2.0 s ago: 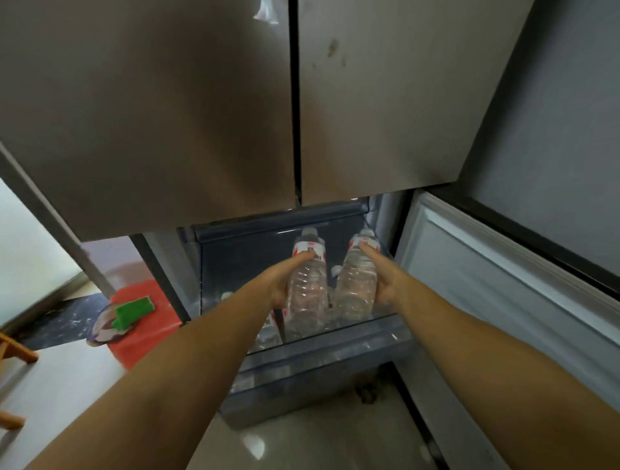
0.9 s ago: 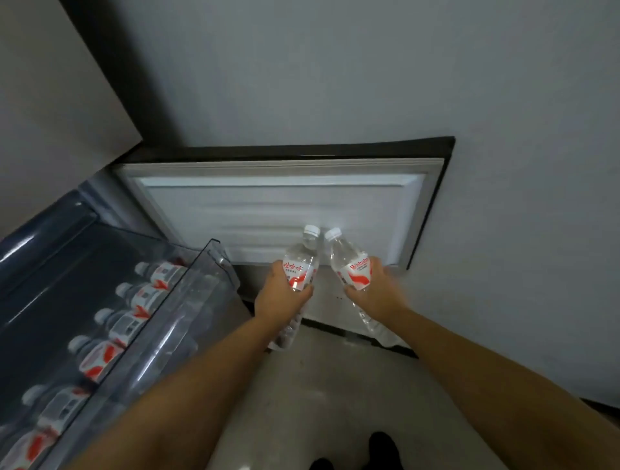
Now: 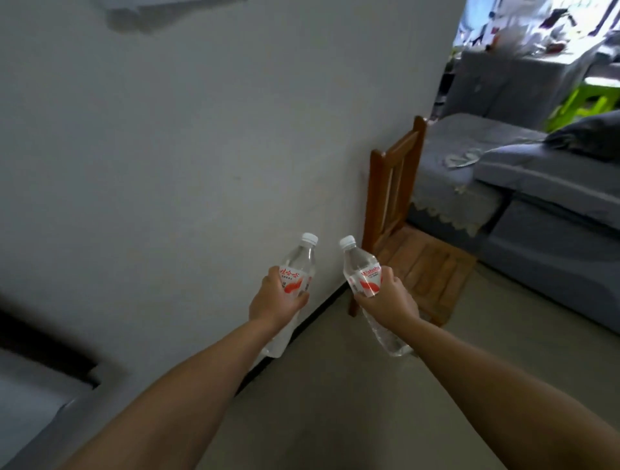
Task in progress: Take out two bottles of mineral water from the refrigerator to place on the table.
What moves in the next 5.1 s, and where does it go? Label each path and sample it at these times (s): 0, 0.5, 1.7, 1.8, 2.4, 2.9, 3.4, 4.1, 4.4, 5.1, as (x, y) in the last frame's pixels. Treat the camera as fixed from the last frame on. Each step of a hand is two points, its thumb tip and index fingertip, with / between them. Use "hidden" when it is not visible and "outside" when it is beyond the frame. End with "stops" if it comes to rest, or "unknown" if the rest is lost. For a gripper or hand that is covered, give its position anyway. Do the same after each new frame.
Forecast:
clear water bottle with red-white label: (291, 294) (424, 247) outside outside outside hidden hidden hidden hidden hidden
clear water bottle with red-white label: (373, 295) (508, 279) outside outside outside hidden hidden hidden hidden hidden
left hand: (308, 291)/(285, 273) (446, 248)/(431, 232) outside outside outside unknown
right hand: (352, 289)/(378, 266) (488, 266)/(514, 262) outside outside outside unknown

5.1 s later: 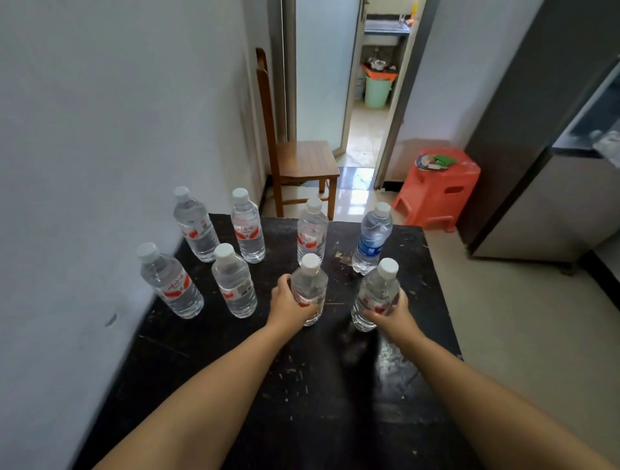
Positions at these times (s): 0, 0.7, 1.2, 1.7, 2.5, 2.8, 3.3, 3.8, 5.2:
left hand: (321, 304)/(293, 279) (296, 432)/(275, 404) outside unknown
right hand: (359, 316)/(392, 289) (338, 397)/(324, 358) outside unknown

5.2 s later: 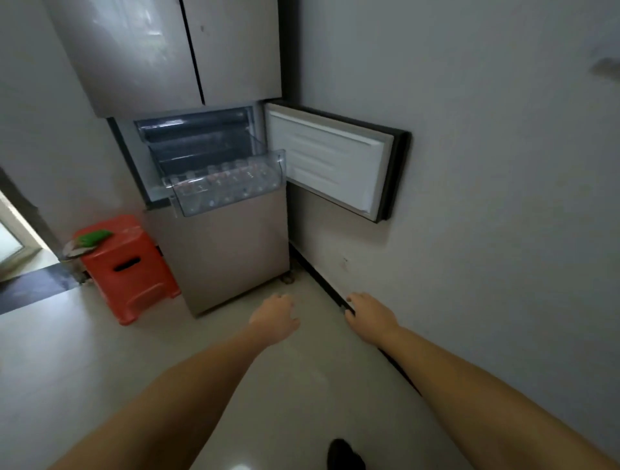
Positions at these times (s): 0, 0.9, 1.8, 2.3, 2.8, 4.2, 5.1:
clear water bottle with red-white label: (219, 187) (219, 187) (219, 187) (219, 184) (214, 166) (228, 137) (307, 197)
clear water bottle with red-white label: (232, 184) (232, 184) (232, 184) (235, 177) (230, 158) (251, 136) (344, 215)
left hand: (298, 318)/(290, 305) (252, 176)/(246, 172) (216, 161)/(216, 165) (216, 164)/(216, 165) (216, 150)/(215, 153) (232, 125)/(238, 135) (315, 194)/(314, 186)
right hand: (346, 308)/(348, 299) (268, 167)/(268, 167) (225, 161)/(223, 160) (219, 158)/(219, 165) (217, 148)/(219, 157) (242, 127)/(247, 135) (328, 203)/(349, 202)

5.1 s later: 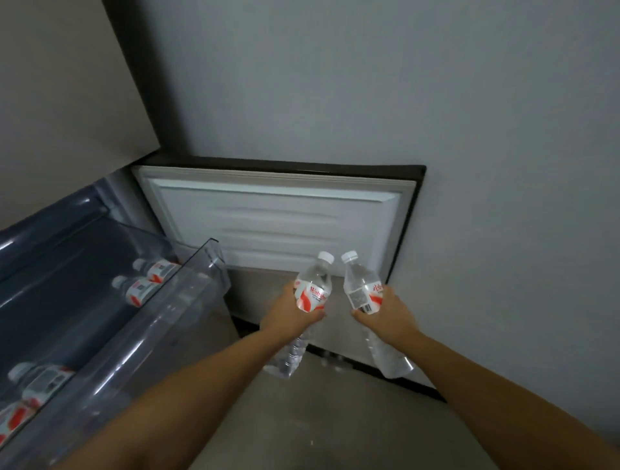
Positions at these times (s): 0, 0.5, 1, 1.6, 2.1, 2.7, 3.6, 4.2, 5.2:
clear water bottle with red-white label: (302, 312) (480, 393) outside outside hidden hidden hidden hidden hidden
clear water bottle with red-white label: (373, 313) (619, 456) outside hidden hidden hidden hidden hidden hidden
left hand: (326, 310)/(301, 287) (527, 410)/(487, 365) outside outside unknown
right hand: (351, 313)/(372, 291) (591, 439)/outside outside unknown

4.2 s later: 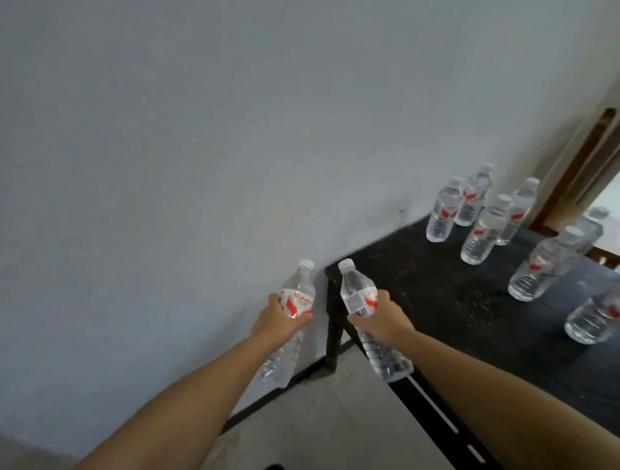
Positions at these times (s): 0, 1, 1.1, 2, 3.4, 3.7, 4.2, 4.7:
clear water bottle with red-white label: (292, 322) (407, 217) (413, 217) (411, 221) hidden hidden hidden hidden
clear water bottle with red-white label: (371, 320) (454, 240) (454, 241) (452, 248) hidden hidden hidden hidden
left hand: (312, 313)/(285, 298) (416, 226)/(410, 211) (421, 227)/(418, 210) (405, 234)/(397, 211) (202, 372)/(183, 362) outside unknown
right hand: (349, 314)/(373, 295) (441, 238)/(461, 236) (440, 238)/(466, 237) (436, 262)/(467, 260) (251, 329)/(243, 316) (186, 422)/(169, 406) outside unknown

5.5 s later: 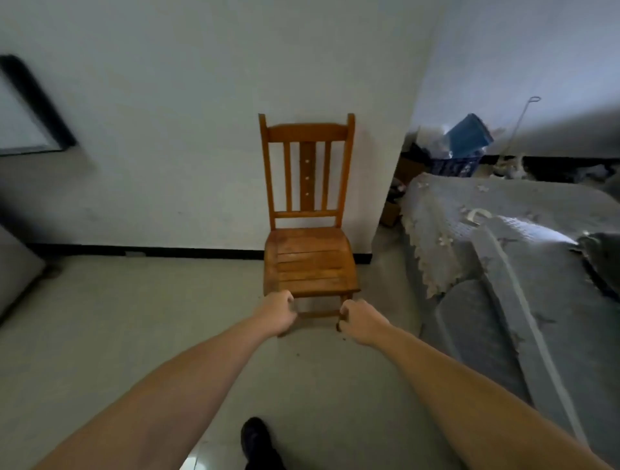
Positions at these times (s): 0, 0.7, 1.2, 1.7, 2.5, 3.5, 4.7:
left hand: (297, 312)/(295, 305) (119, 244)/(115, 243) (47, 199)/(42, 201) outside outside outside outside
right hand: (340, 319)/(343, 314) (174, 231)/(178, 232) (94, 185)/(98, 185) outside/(4, 183) outside outside outside

